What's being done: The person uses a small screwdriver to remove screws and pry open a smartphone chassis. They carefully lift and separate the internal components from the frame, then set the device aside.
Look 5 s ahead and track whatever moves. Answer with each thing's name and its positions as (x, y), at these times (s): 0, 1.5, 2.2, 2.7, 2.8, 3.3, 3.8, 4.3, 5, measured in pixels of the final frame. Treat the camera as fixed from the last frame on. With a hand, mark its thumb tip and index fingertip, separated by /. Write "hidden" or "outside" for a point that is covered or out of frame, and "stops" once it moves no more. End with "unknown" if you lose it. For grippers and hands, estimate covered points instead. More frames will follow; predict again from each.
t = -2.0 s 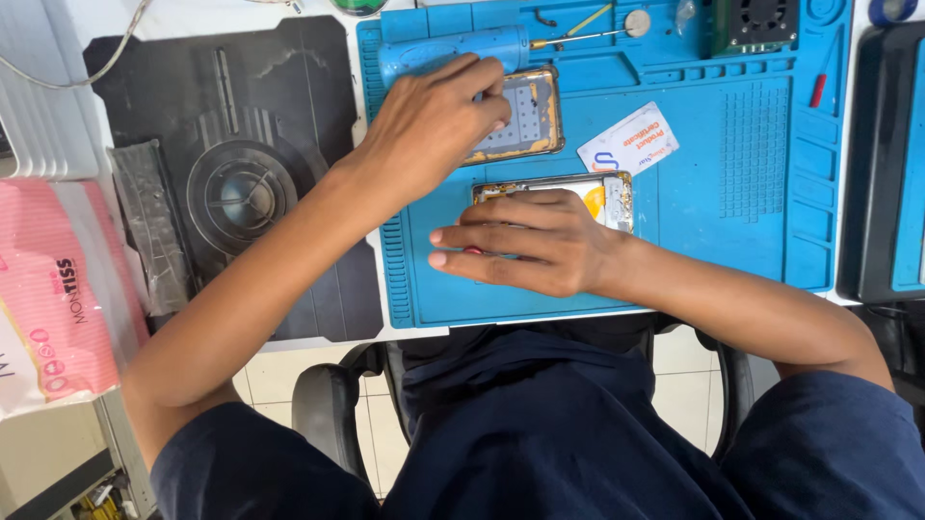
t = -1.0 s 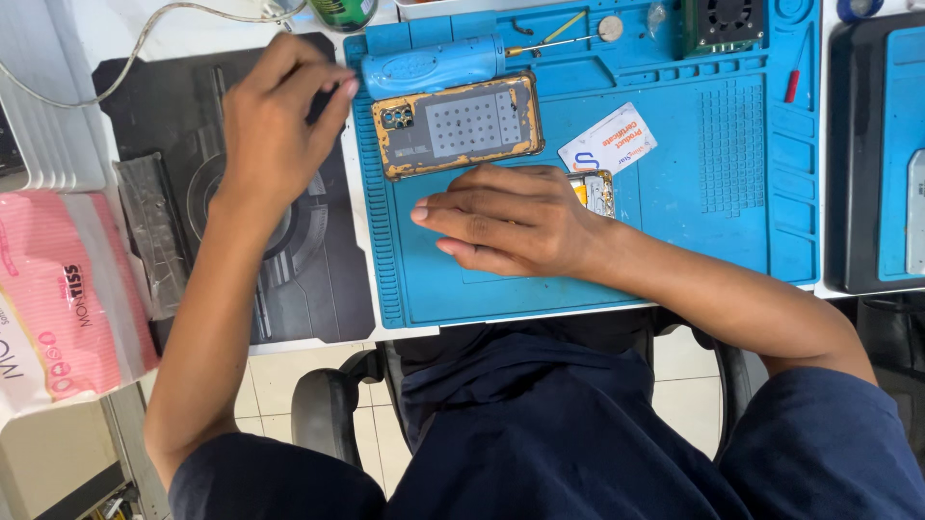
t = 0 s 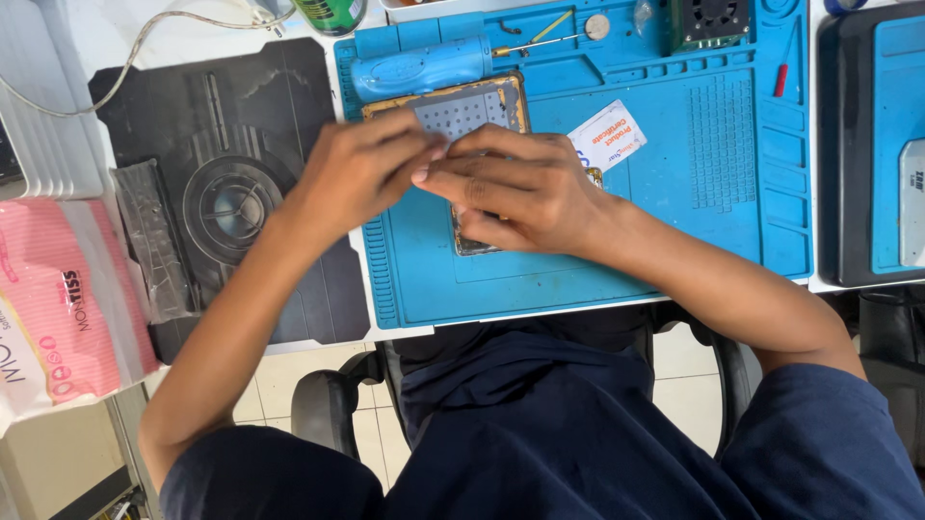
small screwdriver with red cap: hidden (459, 173) (457, 174) (466, 167) (473, 158) (472, 182) (475, 182) (474, 231) (491, 208)
left hand: (426, 159)/(435, 141) (449, 227)/(445, 197) (451, 228)/(448, 196) (449, 213)/(447, 201) (447, 203)/(444, 192) (418, 145)/(416, 135) (419, 144)/(420, 132) stops
right hand: (442, 211)/(421, 175) (453, 189)/(434, 150) (452, 186)/(434, 153) (463, 175)/(444, 136) (473, 161)/(455, 120) (474, 201)/(453, 172) (475, 206)/(454, 175) (476, 253)/(458, 221) (483, 235)/(476, 213)

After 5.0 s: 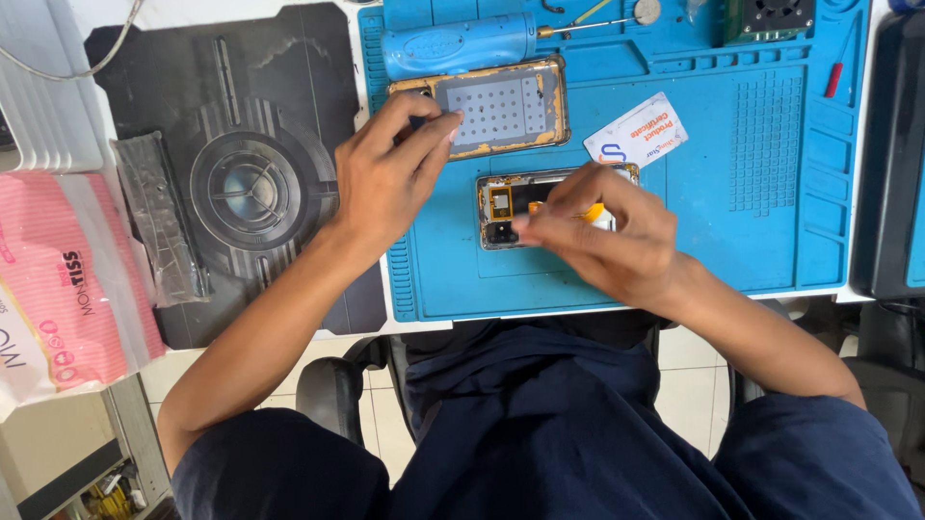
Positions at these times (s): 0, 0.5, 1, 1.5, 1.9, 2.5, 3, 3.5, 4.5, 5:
small screwdriver with red cap: (530, 214) (526, 228) (522, 213) (543, 219) (545, 220) (551, 216) (547, 211) (560, 207) (567, 209) (531, 237)
left hand: (452, 136)/(458, 120) (497, 216)/(500, 198) (503, 245)/(498, 215) (506, 250)/(506, 212) (509, 250)/(508, 215) (516, 249)/(510, 215) (521, 253)/(517, 220) (522, 247)/(515, 220) (483, 157)/(491, 134) (479, 131)/(489, 107)
right hand: (518, 241)/(516, 220) (523, 263)/(510, 222) (518, 223)/(509, 190) (524, 223)/(528, 187) (535, 220)/(531, 184) (566, 199)/(538, 178) (530, 209)/(527, 172) (552, 203)/(553, 164) (549, 224)/(548, 180) (533, 246)/(518, 215)

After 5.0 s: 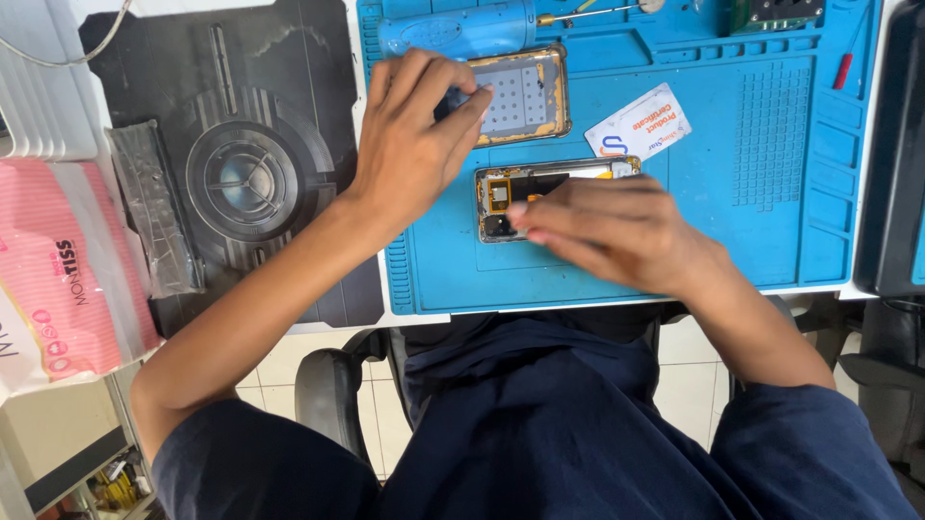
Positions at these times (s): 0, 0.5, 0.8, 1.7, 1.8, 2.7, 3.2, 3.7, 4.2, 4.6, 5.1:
small screwdriver with red cap: (528, 228) (526, 244) (527, 260) (532, 232) (530, 239) (531, 233) (540, 218) (536, 224) (534, 222) (536, 211) (528, 216)
left hand: (477, 120)/(487, 95) (451, 120)/(479, 91) (470, 154)/(487, 127) (503, 263)/(505, 216) (502, 260)/(512, 211) (508, 261)/(509, 223) (512, 257)/(519, 224) (514, 248)/(515, 227) (512, 251)/(515, 228) (514, 254)/(513, 235) (463, 188)/(458, 176)
right hand: (529, 238)/(514, 206) (541, 248)/(506, 230) (514, 279)/(503, 241) (548, 254)/(518, 231) (529, 270)/(515, 238) (531, 247)/(522, 228) (542, 213)/(524, 188) (527, 239)/(530, 201) (543, 214)/(528, 194) (544, 217)/(544, 188) (535, 220)/(543, 198)

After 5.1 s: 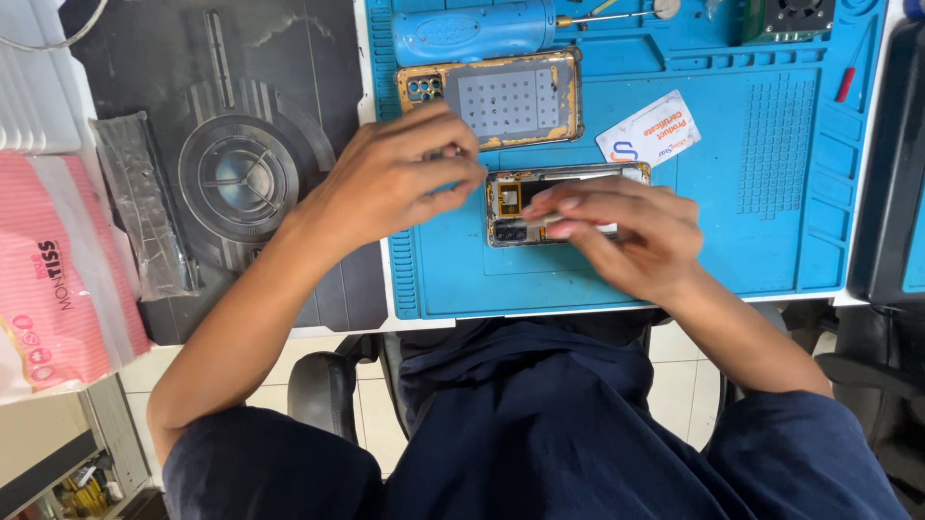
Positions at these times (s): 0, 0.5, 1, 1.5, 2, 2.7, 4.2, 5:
small screwdriver with red cap: (543, 221) (525, 234) (522, 242) (502, 249) stops
left hand: (473, 190)/(469, 178) (481, 137)/(477, 128) (481, 127)/(488, 114) (474, 114)/(481, 97) (477, 116)/(470, 109) (478, 235)/(469, 209) (492, 255)/(493, 210) (492, 254)/(479, 217)
right hand: (549, 225)/(560, 203) (525, 243)/(531, 222) (526, 245)/(527, 225) (504, 261)/(461, 248) (469, 287)/(452, 233) (494, 260)/(485, 211) (510, 240)/(492, 222) (492, 272)/(489, 234)

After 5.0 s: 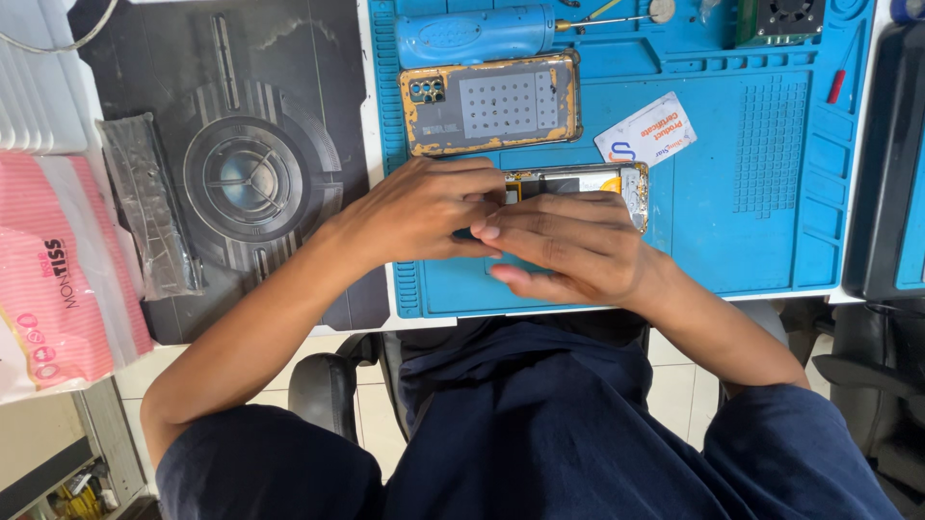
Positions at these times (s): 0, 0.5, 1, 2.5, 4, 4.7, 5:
small screwdriver with red cap: (500, 241) (506, 233) (543, 208) (529, 199) (709, 131) (712, 138) (700, 140)
left hand: (491, 253)/(479, 217) (484, 253)/(495, 210) (482, 252)/(494, 218) (476, 227)/(487, 211) (485, 118)/(487, 110) (619, 280)/(617, 238) (662, 503)/(677, 461)
right hand: (492, 269)/(490, 231) (517, 237)/(490, 206) (533, 212)/(537, 166) (528, 201)/(518, 152) (705, 107)/(760, 75) (700, 122)/(750, 88) (686, 126)/(730, 87)

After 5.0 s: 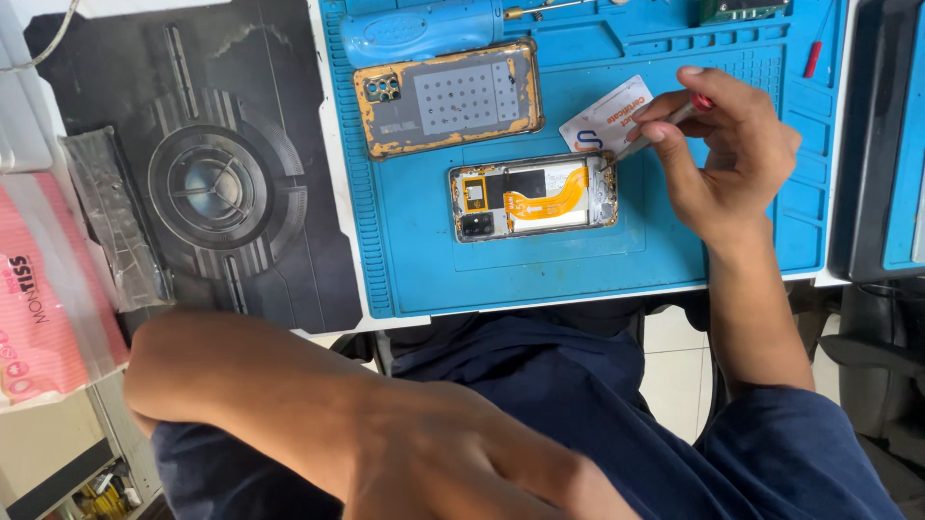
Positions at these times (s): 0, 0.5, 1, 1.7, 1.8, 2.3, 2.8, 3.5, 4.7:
small screwdriver with red cap: (662, 129) (637, 152) (639, 152) (645, 151) (637, 151) (639, 152) (642, 159) (648, 150) (639, 143)
left hand: (585, 516)/(591, 475) (571, 503)/(580, 478) (571, 431)/(579, 410) (486, 253)/(492, 160) (484, 256)/(493, 159) (486, 261)/(479, 127) (485, 260)/(480, 125) (484, 260)/(482, 126) (492, 229)/(494, 133)
right hand: (648, 115)/(687, 73) (603, 170)/(651, 117) (629, 149)/(648, 116) (652, 140)/(647, 117) (645, 153)/(641, 123) (649, 151)/(648, 128) (637, 182)/(645, 139) (658, 143)/(660, 118) (633, 175)/(648, 116)

